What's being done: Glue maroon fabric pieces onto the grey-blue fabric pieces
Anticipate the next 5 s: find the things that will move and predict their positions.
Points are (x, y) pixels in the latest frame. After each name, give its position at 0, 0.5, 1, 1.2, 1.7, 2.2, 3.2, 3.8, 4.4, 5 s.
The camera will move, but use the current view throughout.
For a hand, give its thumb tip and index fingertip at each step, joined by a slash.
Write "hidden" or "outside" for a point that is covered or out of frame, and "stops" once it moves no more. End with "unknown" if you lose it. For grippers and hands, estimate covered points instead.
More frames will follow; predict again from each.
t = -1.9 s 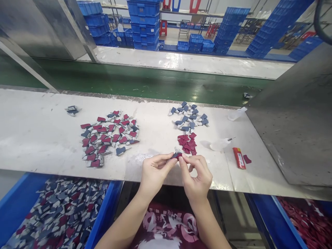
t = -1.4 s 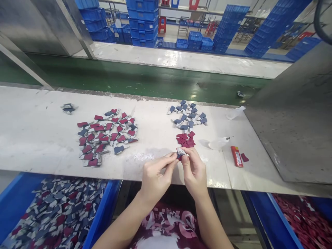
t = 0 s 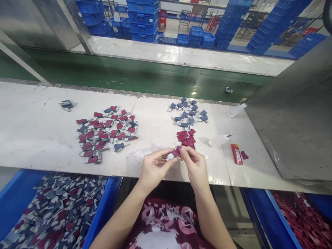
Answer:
grey-blue piece with maroon patch: (175, 152) (180, 161) (177, 159) (175, 158) hidden hidden hidden hidden hidden hidden
clear plastic glue bottle: (218, 141) (218, 141) (218, 141) (218, 141) (218, 141) (218, 141) (224, 157) (202, 158) stops
grey-blue fabric piece: (228, 90) (228, 90) (228, 90) (228, 90) (228, 90) (228, 90) (214, 111) (181, 147) (177, 146) (178, 147)
left hand: (178, 158)/(175, 149) (177, 160)/(180, 158) (175, 159)/(179, 157) (175, 159)/(178, 154) (113, 119)/(112, 117) (173, 85)/(173, 83) (178, 127)/(178, 124) (172, 155)/(170, 152) stops
right hand: (179, 150)/(176, 149) (176, 164)/(179, 158) (176, 160)/(184, 150) (175, 161)/(180, 159) (209, 148)/(217, 142) (204, 144)/(212, 135) (214, 151)/(224, 146) (196, 153)/(194, 158) (189, 150)/(190, 156) (192, 151)/(192, 158)

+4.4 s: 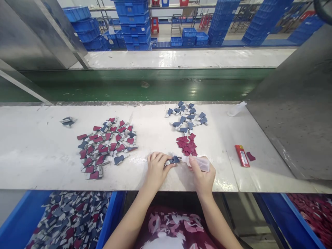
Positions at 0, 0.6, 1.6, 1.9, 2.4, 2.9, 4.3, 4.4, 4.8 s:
clear plastic glue bottle: (200, 163) (202, 164) (201, 166) (197, 166) (195, 164) (193, 164) (224, 154) (222, 152) (221, 151)
right hand: (190, 158)/(192, 163) (193, 159)/(195, 165) (193, 160)/(195, 167) (188, 159)/(190, 165) (187, 158)/(189, 162) (186, 158)/(187, 162) (218, 152)/(234, 153) (216, 151)/(236, 149) (191, 148)/(189, 145)

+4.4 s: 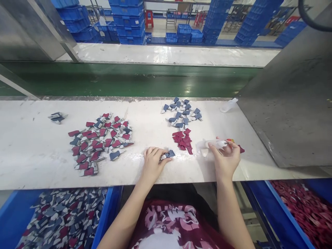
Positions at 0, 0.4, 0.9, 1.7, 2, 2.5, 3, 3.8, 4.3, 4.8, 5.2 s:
grey-blue fabric piece: (169, 154) (166, 153) (165, 149) (165, 151) (168, 151) (170, 151) (171, 154) (172, 156) (171, 155) (170, 156) (171, 164)
maroon fabric piece: hidden (182, 144) (176, 146) (167, 152) (168, 153) (170, 153) (171, 156) (172, 161) (170, 158) (172, 155) (170, 162)
left hand: (170, 158)/(168, 154) (167, 156)/(167, 152) (163, 153)/(163, 146) (167, 158)/(163, 148) (167, 158)/(165, 149) (169, 158)/(168, 150) (169, 160)/(169, 153) (170, 161)/(171, 154) (170, 162)/(173, 155) (171, 162)/(171, 153) (169, 164)/(173, 161)
right hand: (210, 144)/(227, 142) (186, 142)/(184, 139) (177, 145)/(180, 145) (169, 153)/(170, 154) (171, 154)/(172, 155) (173, 154)/(174, 155) (174, 156)/(177, 150) (176, 160)/(170, 151) (175, 156)/(171, 155) (174, 154)/(173, 152) (171, 168)/(172, 161)

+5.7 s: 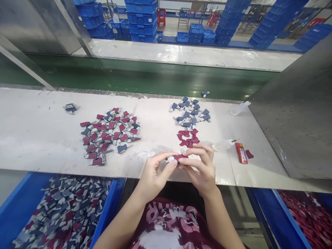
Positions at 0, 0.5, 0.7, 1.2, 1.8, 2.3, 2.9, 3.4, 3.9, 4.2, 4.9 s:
clear plastic glue bottle: (223, 145) (223, 145) (223, 145) (223, 145) (220, 143) (227, 154) (209, 158) (197, 153) (197, 152) (198, 153) (201, 155)
grey-blue fabric piece: (177, 160) (173, 161) (168, 159) hidden hidden hidden hidden hidden hidden hidden hidden
maroon fabric piece: (179, 158) (174, 160) (169, 157) hidden hidden hidden hidden hidden hidden hidden hidden
grey-blue fabric piece: (205, 93) (205, 93) (205, 93) (205, 93) (191, 86) (196, 88) (174, 150) stops
left hand: (177, 160)/(184, 157) (171, 157)/(173, 161) (164, 153)/(167, 155) (111, 107)/(110, 108) (185, 92)/(179, 91) (183, 94)/(182, 100) (172, 154)/(171, 150) stops
right hand: (181, 161)/(179, 161) (174, 162)/(172, 164) (172, 161)/(166, 160) (222, 152)/(242, 150) (206, 146)/(209, 138) (217, 150)/(227, 145) (200, 152)/(201, 153) (188, 150)/(191, 148) (188, 149)/(191, 148) (189, 149)/(192, 148) (193, 150)/(194, 152)

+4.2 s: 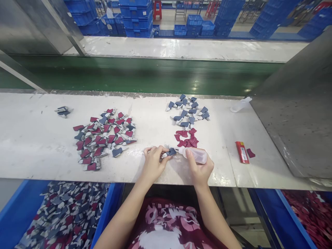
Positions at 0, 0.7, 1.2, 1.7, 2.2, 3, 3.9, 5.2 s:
clear plastic glue bottle: (196, 155) (199, 158) (193, 157) (192, 155) (191, 155) (223, 146) stops
right hand: (187, 151)/(190, 150) (191, 152)/(192, 154) (185, 152)/(185, 154) (184, 151)/(185, 151) (183, 152)/(184, 153) (214, 145)/(239, 144) (176, 150)/(177, 150) (178, 154)/(178, 156)

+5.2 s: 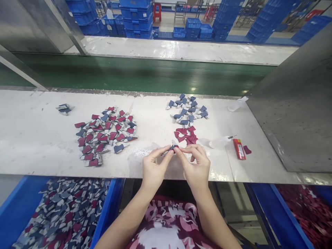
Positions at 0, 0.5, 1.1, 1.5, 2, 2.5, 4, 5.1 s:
clear plastic glue bottle: (218, 142) (218, 142) (218, 142) (218, 142) (218, 142) (218, 142) (218, 142) (196, 157)
grey-blue fabric piece: (174, 147) (178, 148) (178, 150) (176, 150) (174, 153) (176, 162) hidden hidden
maroon fabric piece: (174, 150) (178, 151) (177, 154) (177, 151) (174, 153) (177, 160) hidden hidden
grey-blue fabric piece: (177, 117) (177, 117) (177, 117) (177, 117) (177, 117) (177, 117) (177, 117) (169, 148)
left hand: (172, 152)/(171, 146) (176, 156)/(178, 151) (174, 158)/(178, 155) (172, 155)/(173, 152) (175, 160)/(174, 152) (175, 164)/(179, 160) (131, 118)/(134, 116) (170, 152)/(170, 145)
right hand: (178, 149)/(178, 151) (182, 149)/(176, 147) (181, 150)/(176, 150) (177, 152)/(173, 148) (177, 151)/(174, 151) (176, 164)/(179, 158) (212, 147)/(213, 141) (188, 154)/(191, 149)

